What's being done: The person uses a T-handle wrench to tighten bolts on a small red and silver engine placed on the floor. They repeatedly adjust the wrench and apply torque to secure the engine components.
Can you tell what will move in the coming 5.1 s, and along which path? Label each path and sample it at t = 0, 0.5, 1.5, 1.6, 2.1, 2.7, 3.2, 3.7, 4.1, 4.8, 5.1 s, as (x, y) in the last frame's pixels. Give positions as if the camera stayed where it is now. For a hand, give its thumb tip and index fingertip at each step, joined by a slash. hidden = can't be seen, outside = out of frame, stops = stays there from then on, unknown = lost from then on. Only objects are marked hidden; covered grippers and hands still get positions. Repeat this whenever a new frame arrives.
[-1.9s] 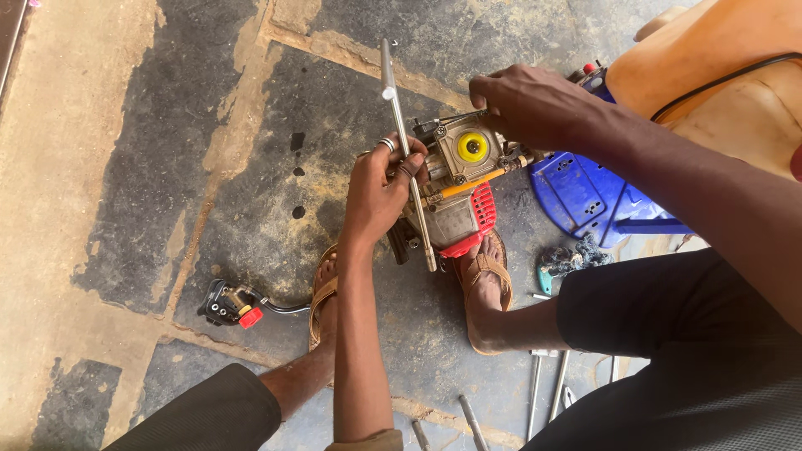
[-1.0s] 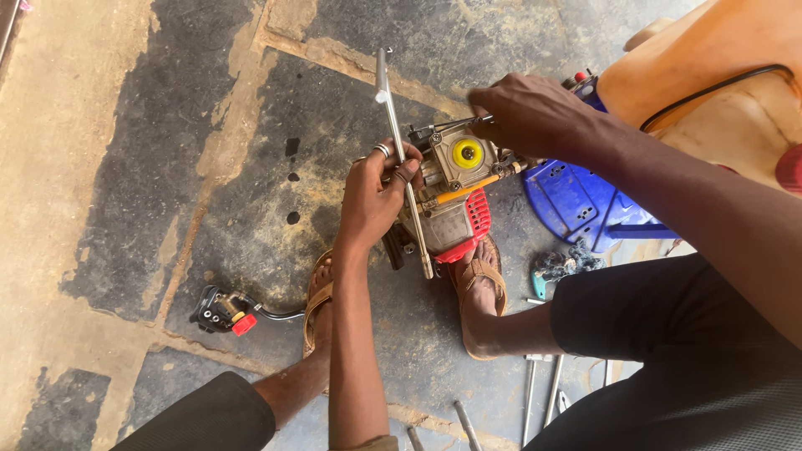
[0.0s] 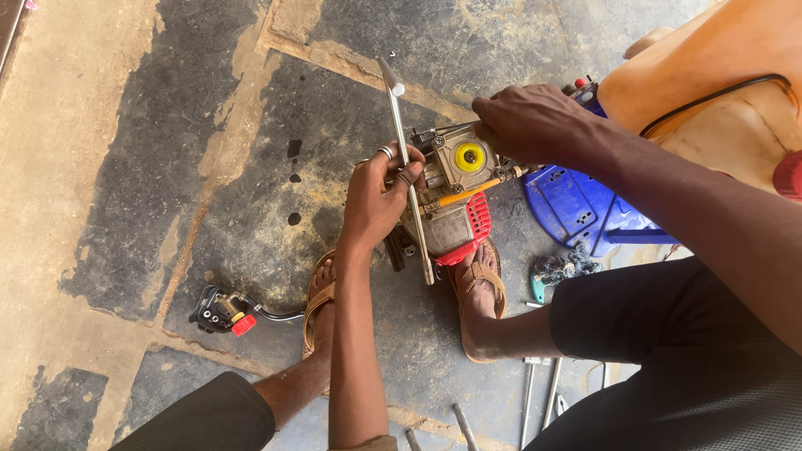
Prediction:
silver T-handle socket wrench: (401, 142) (401, 141) (404, 138) (404, 137) (405, 133) (410, 133) (410, 134) (408, 133) (403, 132) (397, 132) (379, 138)
left hand: (423, 165)/(426, 164) (421, 165)/(424, 163) (422, 164)/(427, 160) (423, 163)/(427, 160) (425, 159)/(428, 156) (428, 157)/(429, 156) (428, 157)/(430, 156) (427, 157)/(430, 155) (424, 159)/(426, 156) (413, 150)/(419, 150) (395, 152)/(405, 148)
right hand: (480, 127)/(498, 128) (483, 124)/(504, 132) (475, 126)/(494, 134) (475, 128)/(494, 134) (475, 186)/(449, 173) (463, 194)/(458, 178) (474, 189)/(467, 177) (479, 181)/(466, 182) (463, 193)/(466, 181) (465, 192)/(461, 179) (466, 189)/(458, 177)

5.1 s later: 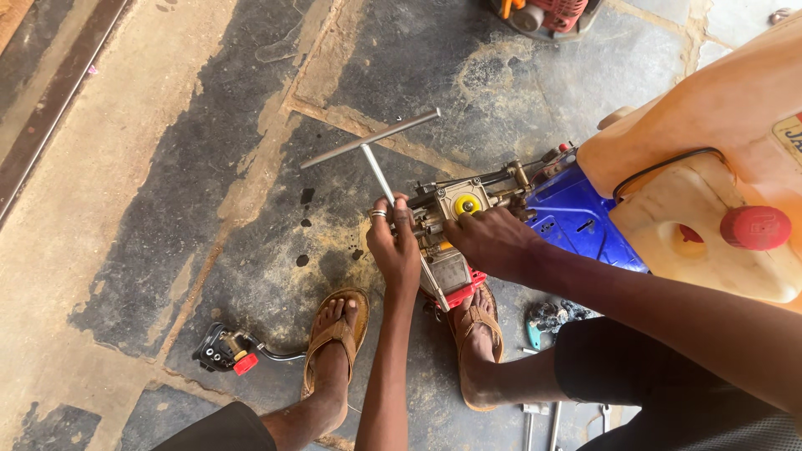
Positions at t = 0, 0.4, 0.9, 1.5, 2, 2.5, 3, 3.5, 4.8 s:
silver T-handle socket wrench: (386, 189) (388, 189) (387, 185) (395, 188) (399, 186) (401, 184) (402, 185) (396, 184) (393, 184)
right hand: (463, 236)/(457, 225) (458, 232)/(462, 236) (445, 220)/(462, 226) (441, 190)/(444, 191) (458, 199)/(450, 183) (449, 188)/(449, 185) (452, 191)/(448, 185) (458, 198)/(439, 178) (441, 192)/(442, 188)

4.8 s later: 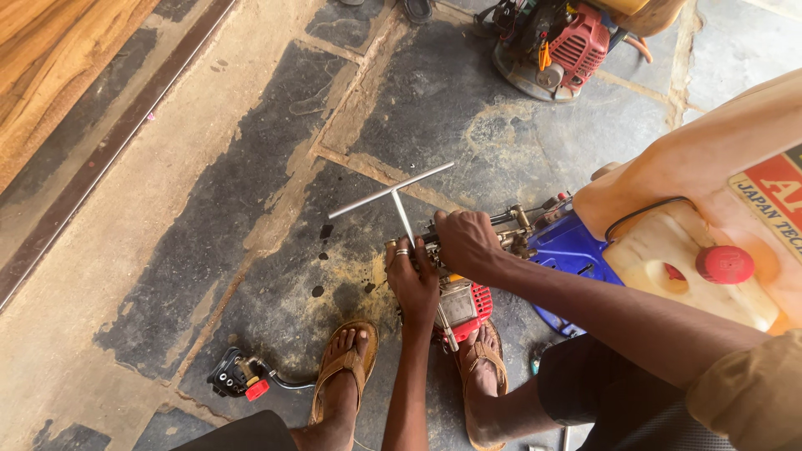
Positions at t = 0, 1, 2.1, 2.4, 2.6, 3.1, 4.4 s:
right hand: (450, 233)/(450, 229) (512, 246)/(506, 238) (506, 255)/(500, 255) (495, 252)/(493, 248) (496, 251)/(488, 247) (496, 250)/(499, 254) (507, 262)/(503, 265)

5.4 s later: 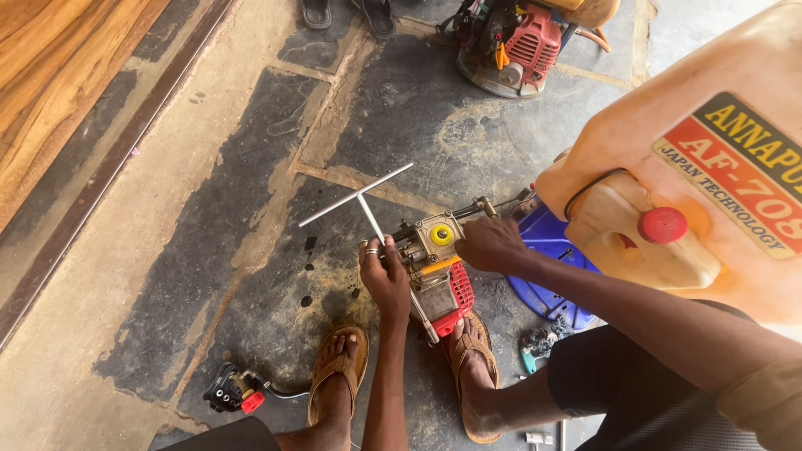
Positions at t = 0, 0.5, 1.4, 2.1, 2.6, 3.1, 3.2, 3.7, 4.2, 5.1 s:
silver T-handle socket wrench: (375, 225) (435, 205) (509, 184) (519, 182) (516, 181) (518, 167) (517, 171) (511, 198) (498, 184) (493, 184)
left hand: (389, 242)/(390, 238) (452, 227)/(457, 216) (474, 238)/(494, 217) (469, 236)/(490, 214) (469, 238)/(490, 216) (464, 263)/(450, 216) (442, 286)/(424, 214) (440, 284)/(404, 207) (451, 278)/(406, 220) (445, 279)/(401, 220)
right hand: (471, 244)/(479, 250) (437, 171)/(408, 160) (547, 153)/(529, 144) (569, 145)/(549, 138) (554, 156)/(536, 146) (528, 170)/(526, 130) (528, 162)/(524, 129) (489, 155)/(510, 163) (523, 75)/(525, 104) (502, 199)/(494, 142)

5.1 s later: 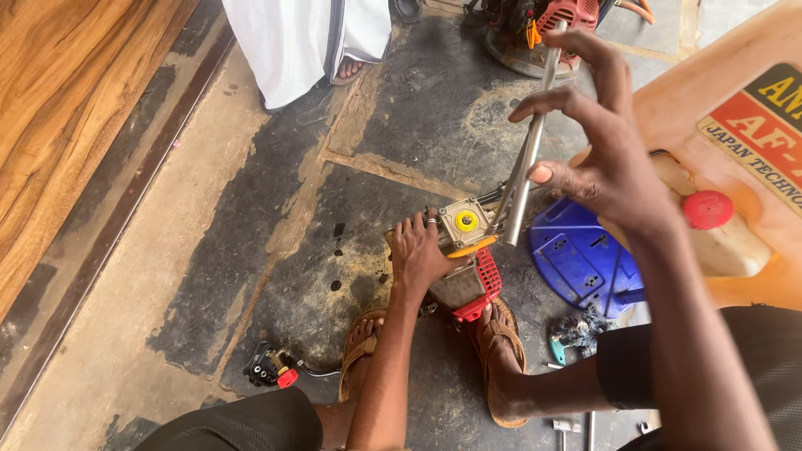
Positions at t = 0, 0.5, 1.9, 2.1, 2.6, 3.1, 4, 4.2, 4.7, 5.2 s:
silver T-handle socket wrench: (520, 169) (535, 173) (559, 166) (548, 170) (544, 140) (505, 153) (508, 143) (508, 143) (499, 147) (474, 161)
right hand: (530, 184)/(522, 126) (555, 163)/(562, 125) (555, 91)/(605, 128) (534, 131)/(592, 144) (575, 71)/(621, 102) (512, 83)/(558, 109) (509, 64)/(555, 93) (516, 67)/(555, 93) (496, 74)/(544, 97) (466, 142)/(509, 108)

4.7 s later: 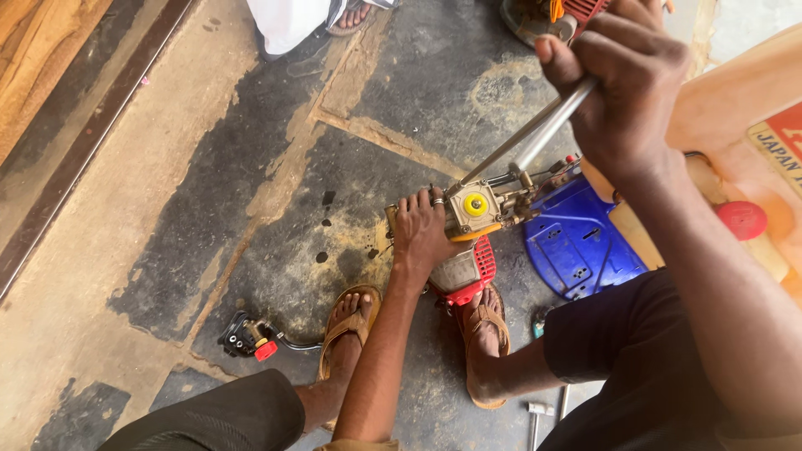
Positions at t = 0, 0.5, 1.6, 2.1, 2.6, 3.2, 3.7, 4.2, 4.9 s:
silver T-handle socket wrench: (529, 129) (500, 142) (490, 131) (488, 81) (464, 108) (505, 84) (505, 100) (529, 82) hidden
left hand: (477, 249)/(432, 188) (471, 248)/(429, 187) (475, 204)/(426, 153) unknown
right hand: (541, 45)/(587, 79) (496, 120)/(546, 87) (514, 94)/(492, 95) (471, 54)/(470, 33) (476, 18)/outside (589, 7)/(525, 32) (540, 48)/(542, 65) (598, 21)/(525, 62) unknown

